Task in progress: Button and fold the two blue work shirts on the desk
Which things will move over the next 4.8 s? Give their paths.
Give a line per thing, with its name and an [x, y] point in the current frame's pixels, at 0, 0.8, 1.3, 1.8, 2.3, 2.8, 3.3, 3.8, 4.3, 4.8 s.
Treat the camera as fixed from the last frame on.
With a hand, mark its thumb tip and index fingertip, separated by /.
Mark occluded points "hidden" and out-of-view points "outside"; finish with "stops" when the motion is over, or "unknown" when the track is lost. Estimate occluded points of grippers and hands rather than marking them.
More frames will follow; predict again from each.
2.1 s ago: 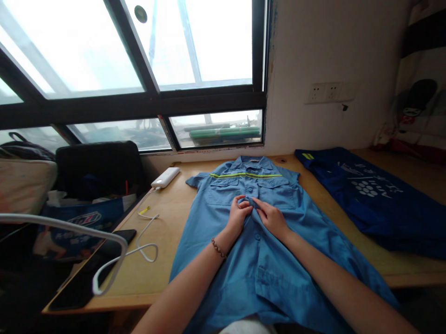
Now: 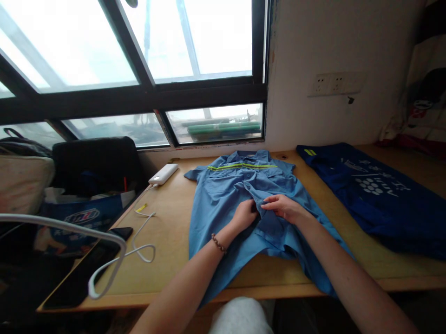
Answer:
left hand: [259, 212]/[262, 208] [258, 204]/[256, 203] [258, 203]/[257, 200] [258, 201]/[254, 204] [252, 198]/[248, 199] [251, 196]/[249, 198] [251, 197]/[246, 198] [252, 198]/[246, 197] [252, 199]/[245, 194] [256, 209]/[254, 190]
right hand: [263, 208]/[262, 204] [262, 201]/[258, 202] [261, 201]/[259, 202] [256, 207]/[259, 206] [253, 206]/[258, 200] [254, 205]/[254, 194] [254, 205]/[254, 199] [254, 205]/[255, 202] [256, 203]/[253, 194] [248, 217]/[258, 215]

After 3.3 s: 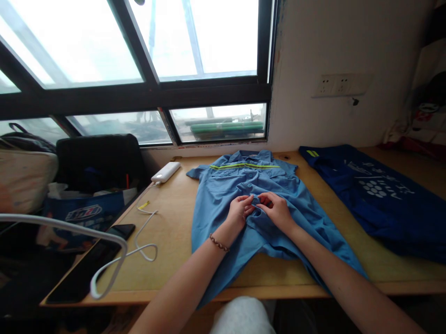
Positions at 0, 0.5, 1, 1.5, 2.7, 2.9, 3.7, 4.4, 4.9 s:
light blue work shirt with yellow stripe: [256, 201] [257, 202] [257, 201] [258, 201] [264, 196] [262, 197] stops
left hand: [254, 196]/[250, 198] [255, 198]/[249, 196] [256, 199]/[249, 194] [259, 209]/[257, 190] [273, 221]/[269, 217] [275, 231]/[271, 222] [263, 207]/[262, 209] [260, 202]/[258, 204] [264, 201]/[260, 207]
right hand: [258, 204]/[258, 199] [257, 205]/[259, 202] [260, 203]/[256, 194] [252, 216]/[261, 215] [275, 192]/[273, 193] [275, 191]/[273, 192] [264, 200]/[268, 208] [269, 198]/[269, 202] [261, 207]/[266, 208]

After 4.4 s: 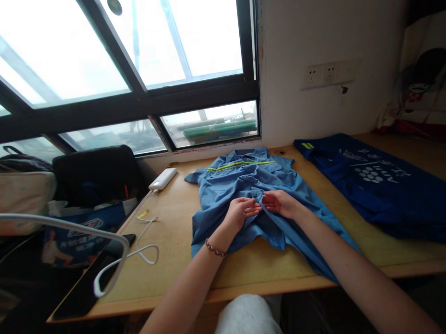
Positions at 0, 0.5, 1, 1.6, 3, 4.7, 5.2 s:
light blue work shirt with yellow stripe: [254, 196] [254, 195] [254, 196] [254, 195] [255, 196] [262, 266] [261, 247]
left hand: [255, 200]/[253, 202] [258, 198]/[255, 205] [255, 198]/[251, 200] [254, 198]/[246, 195] [254, 204]/[253, 206] unknown
right hand: [263, 194]/[263, 199] [256, 204]/[262, 205] [256, 206]/[257, 197] [260, 202]/[255, 196] [260, 195]/[264, 199] [396, 263]/[390, 253] unknown

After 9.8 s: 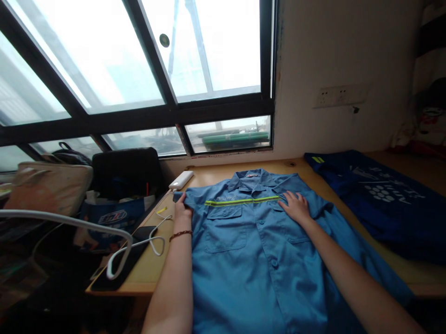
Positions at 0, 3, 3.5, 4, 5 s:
light blue work shirt with yellow stripe: [270, 250] [270, 247] [268, 247] [269, 223] [278, 234]
left hand: [184, 192]/[189, 188] [222, 184]/[220, 184] unknown
right hand: [280, 200]/[284, 193] [299, 180]/[299, 182] [298, 178]/[300, 177] [309, 135]/[314, 129] [344, 216]/[330, 213]

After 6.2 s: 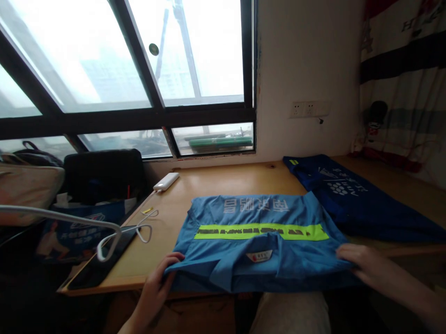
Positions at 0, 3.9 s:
light blue work shirt with yellow stripe: [258, 237] [328, 177]
left hand: [177, 269]/[183, 265] [252, 205]/[259, 205]

